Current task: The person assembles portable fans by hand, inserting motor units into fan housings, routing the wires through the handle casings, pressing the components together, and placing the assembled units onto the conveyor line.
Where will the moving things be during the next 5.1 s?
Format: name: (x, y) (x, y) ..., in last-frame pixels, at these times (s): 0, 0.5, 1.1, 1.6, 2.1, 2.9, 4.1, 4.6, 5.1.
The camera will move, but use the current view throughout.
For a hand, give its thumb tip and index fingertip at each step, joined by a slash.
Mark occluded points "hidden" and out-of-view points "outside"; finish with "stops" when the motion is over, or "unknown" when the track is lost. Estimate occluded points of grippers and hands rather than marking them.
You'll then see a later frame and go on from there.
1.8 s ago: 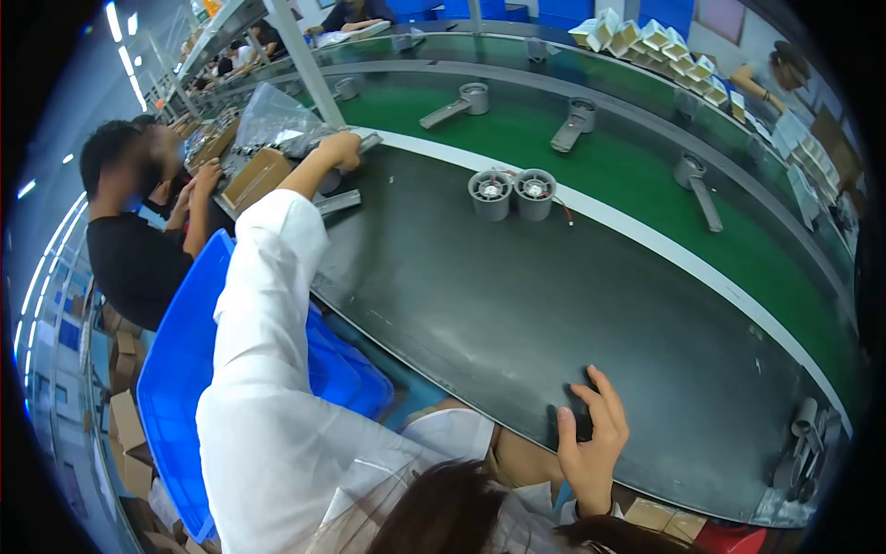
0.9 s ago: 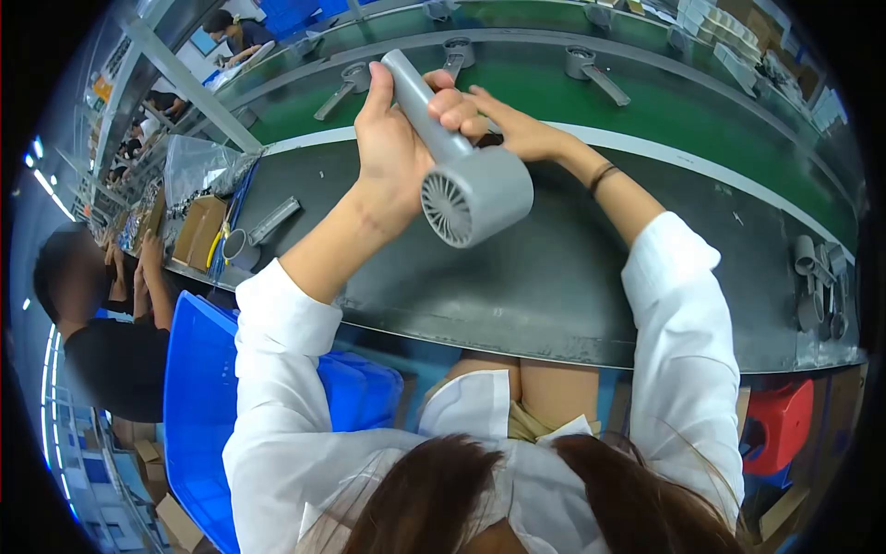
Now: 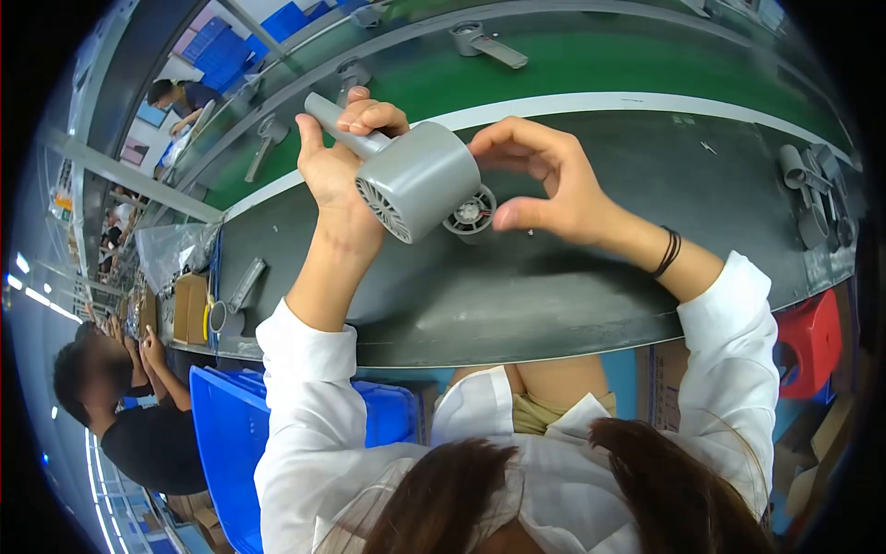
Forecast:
gray fan housing with handle: (399, 169) (408, 147) (495, 231) (406, 254) (472, 244) (576, 229) (653, 241) stops
gray cylindrical motor unit with wires: (469, 208) hidden hidden (475, 211) (530, 199) (611, 187) (580, 175) (533, 206) (520, 212)
left hand: (300, 114)/(346, 99) (299, 103)/(345, 98) (370, 268)/(362, 202) (341, 282)/(342, 244) (406, 273)/(394, 231) (493, 260)/(484, 213) (522, 244)/(497, 128) (511, 251)/(486, 129) (449, 162)/(511, 178)
right hand: (482, 234)/(462, 155) (440, 192)/(436, 185) (455, 198)/(493, 217) (475, 209)/(458, 197) (514, 253)/(536, 207) (601, 212)/(621, 173) (573, 226)/(583, 198) (544, 254)/(555, 204) (547, 269)/(546, 172)

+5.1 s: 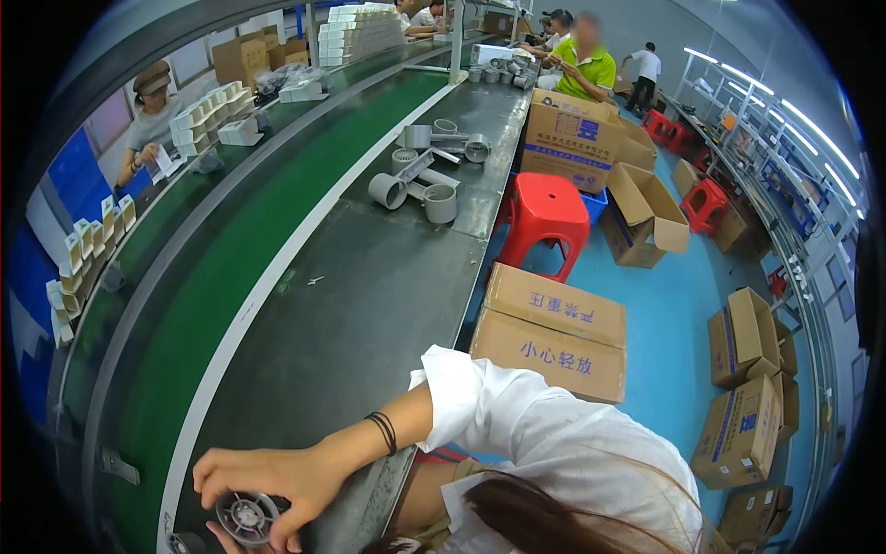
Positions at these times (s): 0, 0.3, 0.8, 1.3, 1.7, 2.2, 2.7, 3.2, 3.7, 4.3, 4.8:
gray cylindrical motor unit with wires: (249, 517) (271, 524) (266, 501) (270, 499) (274, 509) (271, 510) (245, 472) (256, 493) (259, 496) (244, 498) (228, 505)
left hand: (201, 519)/(233, 485) (212, 510)/(238, 482) (231, 524)/(212, 490) (263, 517)/(253, 506) (263, 525)/(253, 508) (256, 524)/(251, 515) (235, 512)/(236, 524) (244, 516)/(251, 527) (247, 521)/(255, 527) (243, 524)/(238, 540) (226, 522)/(229, 536)
right hand: (282, 540)/(223, 512) (300, 549)/(248, 536) (273, 523)/(234, 500) (272, 523)/(239, 493) (287, 538)/(240, 511) (294, 540)/(238, 520) (263, 501)/(221, 489) (263, 516)/(237, 511) (257, 517)/(252, 505) (247, 517)/(235, 514) (229, 519)/(217, 517)

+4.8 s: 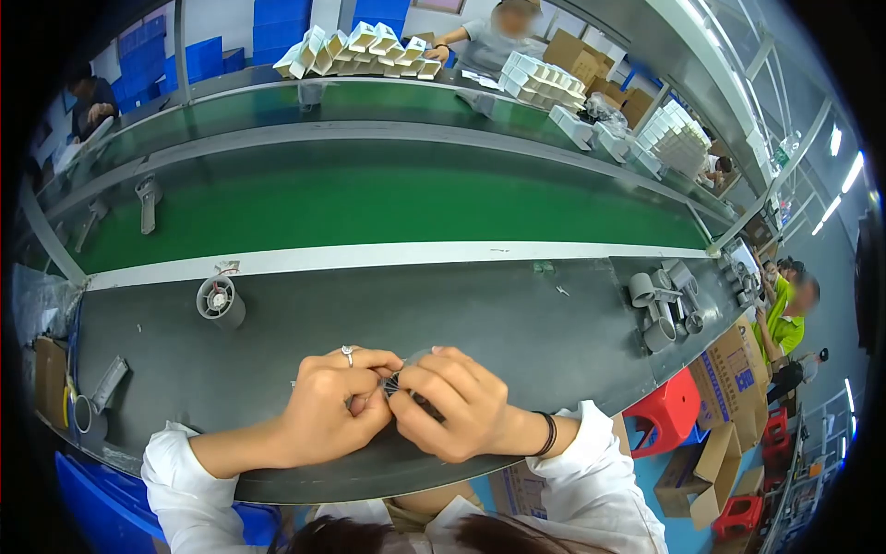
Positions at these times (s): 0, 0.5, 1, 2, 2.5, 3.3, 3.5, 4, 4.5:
gray cylindrical motor unit with wires: (422, 389) (465, 359) (468, 361) (413, 378) (414, 384) (431, 357) (431, 357) (433, 357) (426, 385)
left hand: (382, 392)/(366, 403) outside/(454, 548) outside (373, 395)/(373, 373) (382, 394)/(387, 380) (377, 387)/(383, 357) (373, 387)/(381, 358) (402, 391)/(394, 371) (408, 400)/(406, 371)
right hand: (405, 399)/(405, 389) (447, 366)/(453, 356) (452, 360)/(454, 353) (404, 396)/(404, 387) (407, 399)/(404, 390) (402, 394)/(408, 385) (402, 397)/(407, 385) (403, 402)/(405, 386) (394, 403)/(398, 380)

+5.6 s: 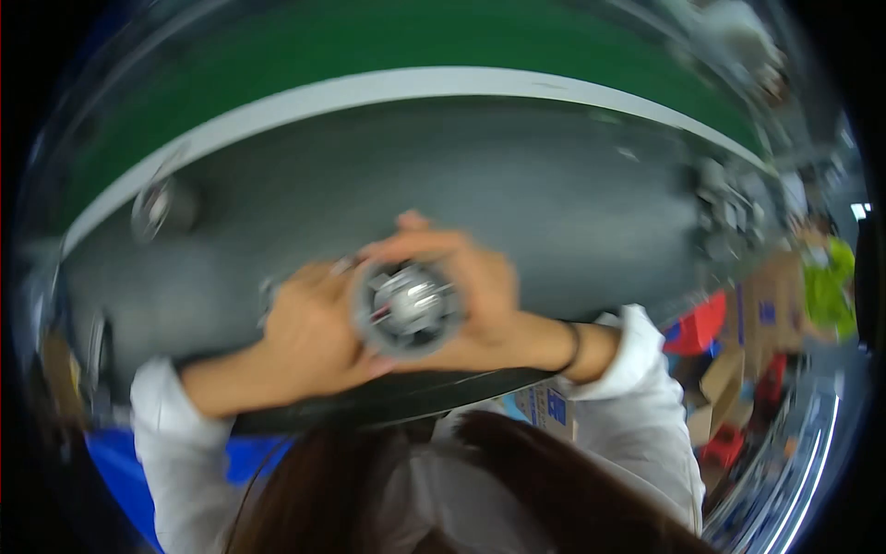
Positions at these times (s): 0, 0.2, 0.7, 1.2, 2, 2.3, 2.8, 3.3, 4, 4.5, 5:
gray fan housing with handle: (357, 298) (338, 286) (349, 305) (358, 311) (368, 315) (387, 314) (389, 335) (388, 332) (371, 254) (382, 272) (381, 286)
gray cylindrical motor unit with wires: (408, 305) (401, 296) (399, 310) (376, 291) (402, 317) (416, 327) (400, 316) (416, 344) (400, 289) (421, 274) (414, 276)
left hand: (394, 345)/(385, 270) (370, 301)/(344, 273) (368, 317)/(345, 296) (344, 311)/(337, 305) (366, 332)/(360, 303) (372, 329)/(367, 296) (376, 328)/(377, 284) (384, 346)/(376, 311) (344, 291)/(343, 279) (362, 298)/(359, 281) (363, 304)/(364, 291)
right hand: (369, 368)/(384, 246) (378, 353)/(370, 240) (391, 319)/(391, 266) (395, 371)/(391, 267) (427, 390)/(415, 310) (417, 379)/(435, 312) (403, 373)/(422, 295) (440, 402)/(416, 353) (397, 300)/(393, 240) (396, 309)/(406, 212) (382, 329)/(410, 212)

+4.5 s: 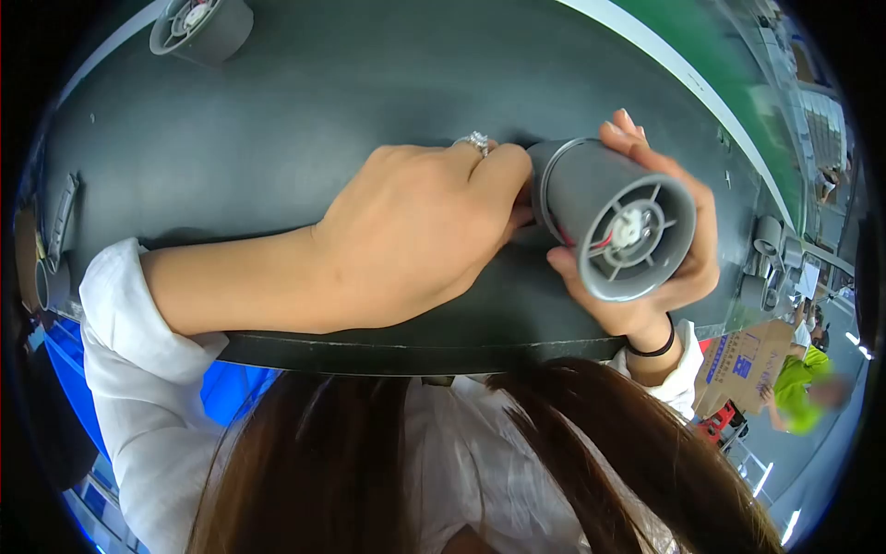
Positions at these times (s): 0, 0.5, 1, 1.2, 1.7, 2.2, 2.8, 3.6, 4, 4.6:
gray fan housing with handle: (529, 191) (528, 209) (536, 184) (533, 179) (528, 188) (518, 193) (501, 221) (491, 229) (481, 229) (485, 242)
gray cylindrical motor unit with wires: (616, 222) (619, 223) (615, 215) (613, 216) (605, 247) (598, 187) (562, 242) (562, 217) (548, 228) (556, 248)
left hand: (480, 214)/(494, 191) (490, 224)/(497, 207) (480, 193)/(497, 180) (482, 185)/(497, 175) (489, 216)/(496, 202) (470, 209)/(493, 182) (471, 210)/(446, 210) (464, 224)/(437, 215) (426, 227)/(427, 204) (411, 243)/(399, 242)
right hand: (543, 249)/(634, 140) (542, 276)/(626, 141) (526, 252)/(630, 129) (532, 215)/(630, 117) (539, 244)/(609, 169) (518, 257)/(578, 80) (544, 352)/(594, 127) (556, 272)/(605, 137) (546, 270)/(569, 165) (554, 283)/(572, 189)

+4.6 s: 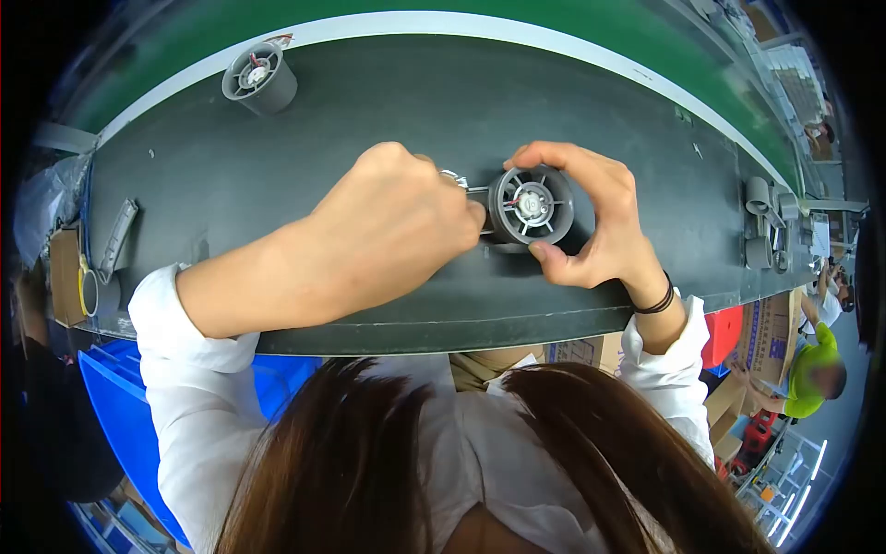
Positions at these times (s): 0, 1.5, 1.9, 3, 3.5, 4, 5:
gray fan housing with handle: (485, 215) (490, 220) (492, 221) (442, 212) (470, 223) (507, 240) (478, 208)
gray cylindrical motor unit with wires: (532, 206) (537, 215) (536, 216) (525, 206) (536, 212) (547, 219) (533, 200)
left hand: (434, 224)/(426, 221) (449, 235)/(452, 224) (438, 235)/(448, 224) (404, 230)/(424, 222) unknown
right hand: (540, 238)/(528, 162) (524, 252)/(520, 202) (518, 244)/(530, 217) (508, 250)/(527, 232) unknown

